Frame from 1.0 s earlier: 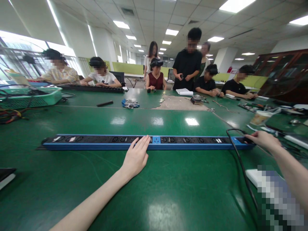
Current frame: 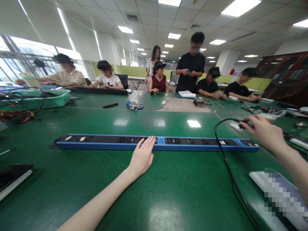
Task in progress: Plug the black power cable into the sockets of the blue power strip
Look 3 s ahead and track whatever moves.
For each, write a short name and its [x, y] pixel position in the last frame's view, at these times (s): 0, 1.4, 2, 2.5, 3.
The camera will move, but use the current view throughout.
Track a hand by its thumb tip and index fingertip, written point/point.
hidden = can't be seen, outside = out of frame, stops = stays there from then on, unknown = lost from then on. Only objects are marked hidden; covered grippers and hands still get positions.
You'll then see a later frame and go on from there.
black power cable: [226, 160] [132, 172] [127, 175] [119, 181] [114, 184]
right hand: [235, 124]/[241, 121] [101, 124]/[107, 124] [92, 133]/[98, 132] [84, 133]/[93, 131] [88, 133]/[95, 131]

